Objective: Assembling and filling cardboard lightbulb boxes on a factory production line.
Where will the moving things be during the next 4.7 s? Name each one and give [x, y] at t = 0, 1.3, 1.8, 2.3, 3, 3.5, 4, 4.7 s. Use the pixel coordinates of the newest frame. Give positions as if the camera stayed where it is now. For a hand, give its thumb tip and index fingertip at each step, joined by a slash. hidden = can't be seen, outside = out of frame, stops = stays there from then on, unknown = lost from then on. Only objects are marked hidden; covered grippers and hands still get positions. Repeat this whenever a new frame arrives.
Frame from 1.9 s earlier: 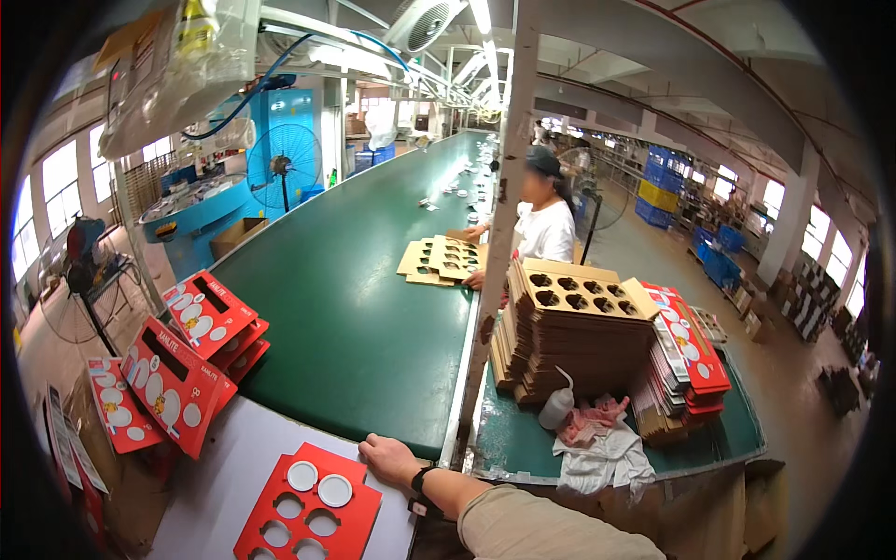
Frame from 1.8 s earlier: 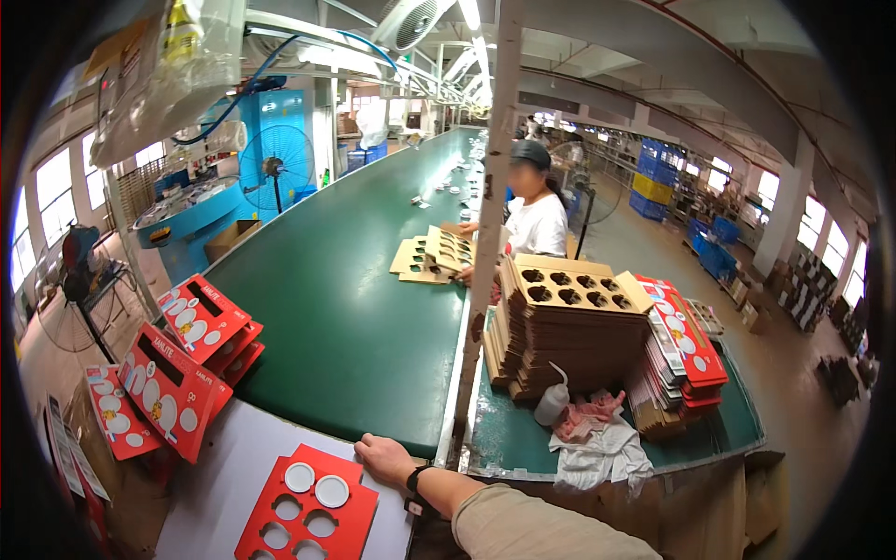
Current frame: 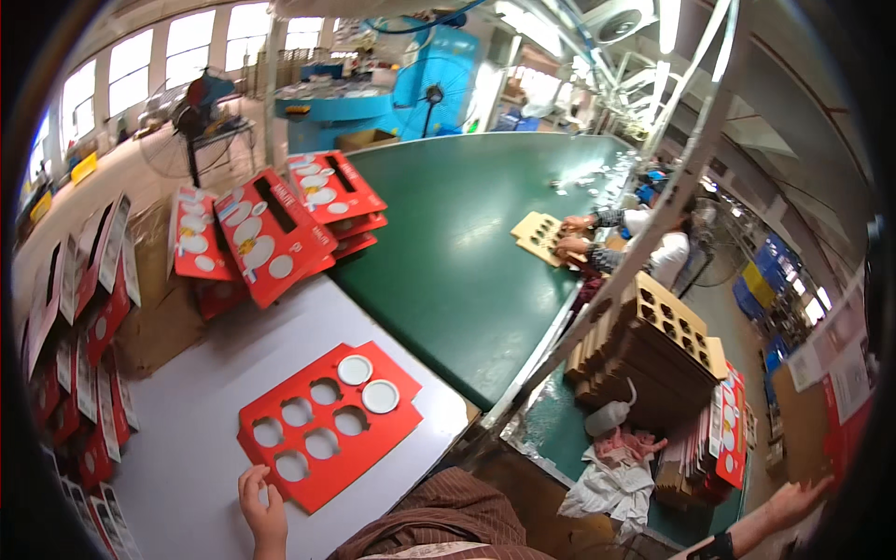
red Xanlite lightbulb box: [832, 385] [284, 449] [260, 452] [220, 465] [217, 382] [273, 364] [354, 415] [365, 426]
left hand: [272, 488]/[265, 469] [204, 406]/[171, 383] [165, 394]/[142, 380] [146, 468]/[113, 405] [247, 432]/[157, 330] [136, 344]/[123, 316] [213, 365]/[208, 319] [254, 363]/[230, 327]

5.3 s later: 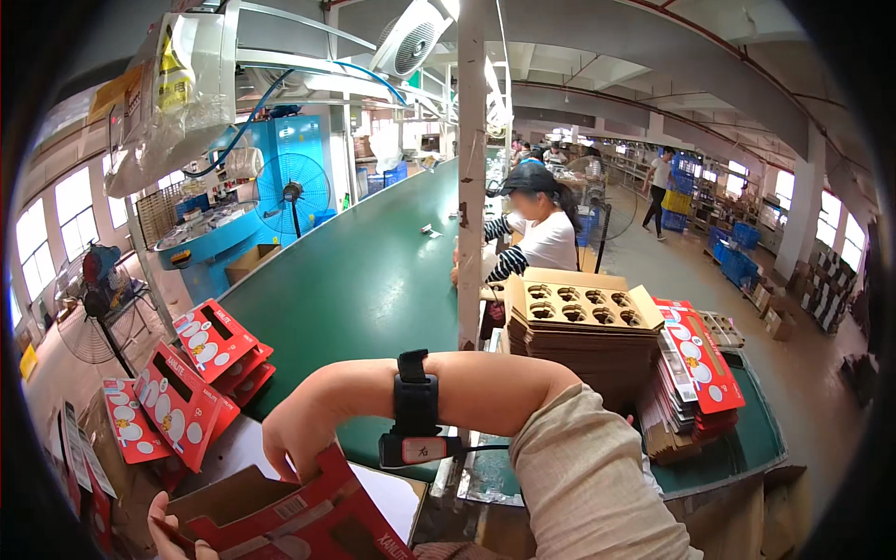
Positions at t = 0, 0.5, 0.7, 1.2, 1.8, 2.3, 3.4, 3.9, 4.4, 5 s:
red Xanlite lightbulb box: [287, 525] [304, 526] [302, 520] [302, 517] [289, 503] [296, 495] [320, 494] [325, 493] [342, 507] [344, 516]
left hand: [200, 543]/[167, 499] [214, 547]/[168, 497] [216, 540]/[170, 486] [216, 526]/[186, 496] [185, 514]/[152, 465] [212, 524]/[199, 496] [204, 499]/[212, 475] [226, 505]/[215, 472] [244, 518]/[250, 507] [264, 546]/[266, 520]
right hand: [310, 489]/[299, 486] [277, 461]/[254, 450] [266, 445]/[252, 438] [337, 406]/[290, 408] [278, 432]/[263, 396] [292, 455]/[257, 428] [297, 445]/[273, 439] [314, 457]/[286, 446] [303, 484]/[297, 475] [301, 509]/[287, 499]

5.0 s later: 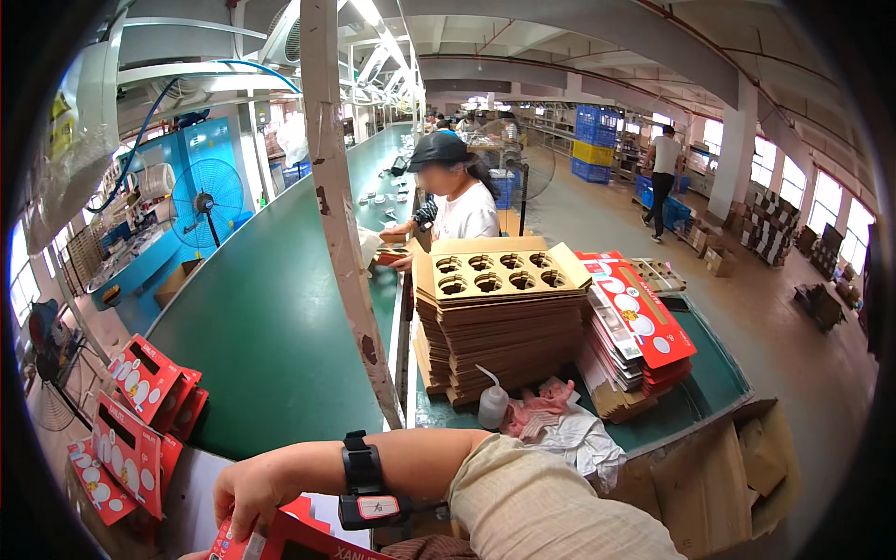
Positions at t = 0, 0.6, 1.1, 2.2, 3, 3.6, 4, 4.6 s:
red Xanlite lightbulb box: [287, 540] [290, 543] outside outside [252, 543] [234, 527] [210, 535] [184, 517]
left hand: outside/[221, 557] outside outside/[208, 552] outside outside outside outside outside/[218, 559]
right hand: [244, 541]/[233, 532] [255, 551]/[236, 535] [268, 540]/[263, 531] outside/[286, 557] [254, 532]/[239, 484] [256, 500]/[249, 478] [263, 519]/[247, 479] [257, 527]/[239, 498]

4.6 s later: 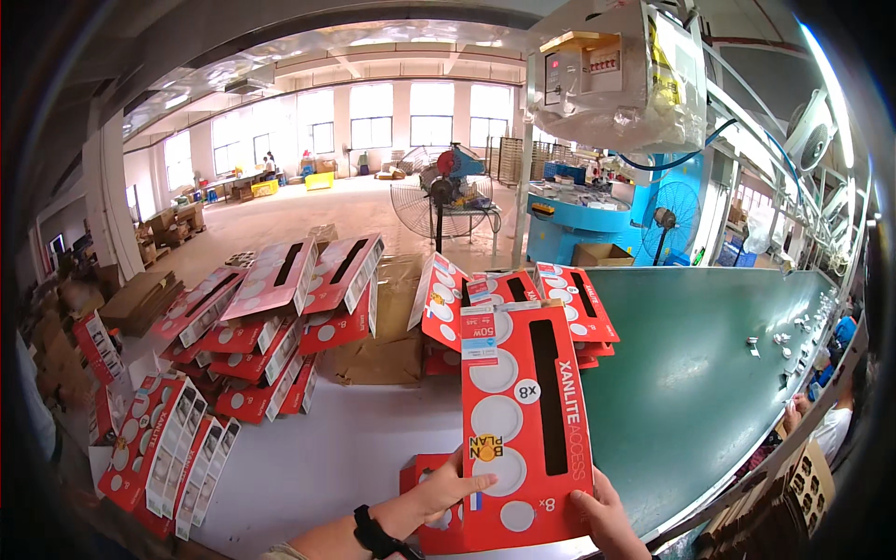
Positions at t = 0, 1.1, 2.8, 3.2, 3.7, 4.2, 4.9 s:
red Xanlite lightbulb box: [525, 420] [194, 323] hidden hidden hidden hidden hidden
left hand: [497, 482]/[488, 456] [175, 376]/[181, 369] unknown
right hand: [574, 492]/[579, 461] [570, 489]/[570, 462] [616, 549]/[613, 541] outside unknown

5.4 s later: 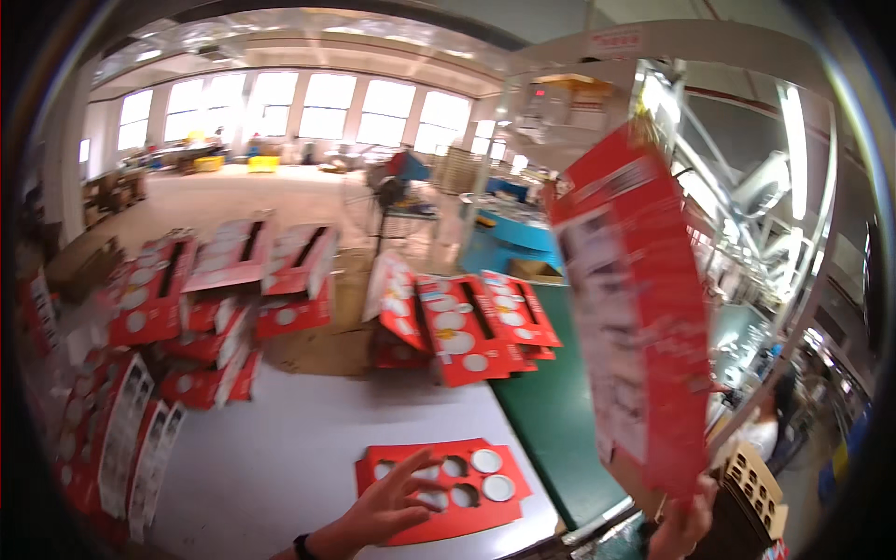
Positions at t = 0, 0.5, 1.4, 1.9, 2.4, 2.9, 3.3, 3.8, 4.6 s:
red Xanlite lightbulb box: [637, 315] [357, 441] [520, 454] [528, 465] [512, 471] [529, 473] [557, 475] [539, 480] [593, 464]
left hand: [424, 510]/[428, 457] [316, 464]/[313, 437] [429, 380]/[420, 380] [418, 385]/[418, 386] [412, 391]/[409, 382] [418, 403]/[411, 389] [446, 406]/[431, 391] [443, 424]/[424, 401] [521, 454]/[490, 403]
right hand: [675, 502]/[686, 491] [464, 556]/[452, 524] [544, 462]/[538, 437] [555, 441]/[552, 407] [538, 429]/[540, 397] [546, 461]/[543, 428] [583, 439]/[556, 451] [558, 479]/[532, 468] [563, 418]/[558, 410]

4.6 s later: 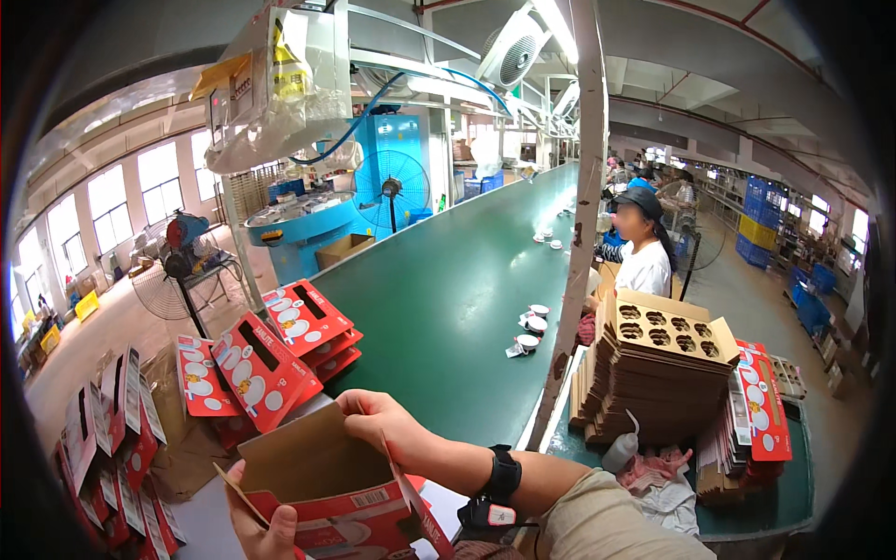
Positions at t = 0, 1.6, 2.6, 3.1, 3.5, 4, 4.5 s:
red Xanlite lightbulb box: [336, 497] [345, 485] [347, 487] [360, 493] [362, 509] [360, 509] [364, 501]
left hand: [282, 508]/[250, 462] [287, 479]/[250, 437] [262, 474]/[214, 432] [282, 490]/[259, 443] [292, 503]/[272, 458] [292, 490]/[287, 460] [300, 502]/[296, 489]
right hand: [346, 425]/[335, 420] [373, 393]/[346, 395] [356, 416]/[345, 413] [376, 448]/[347, 419] [381, 432]/[358, 424] [385, 442]/[363, 433] [364, 472]/[353, 467]

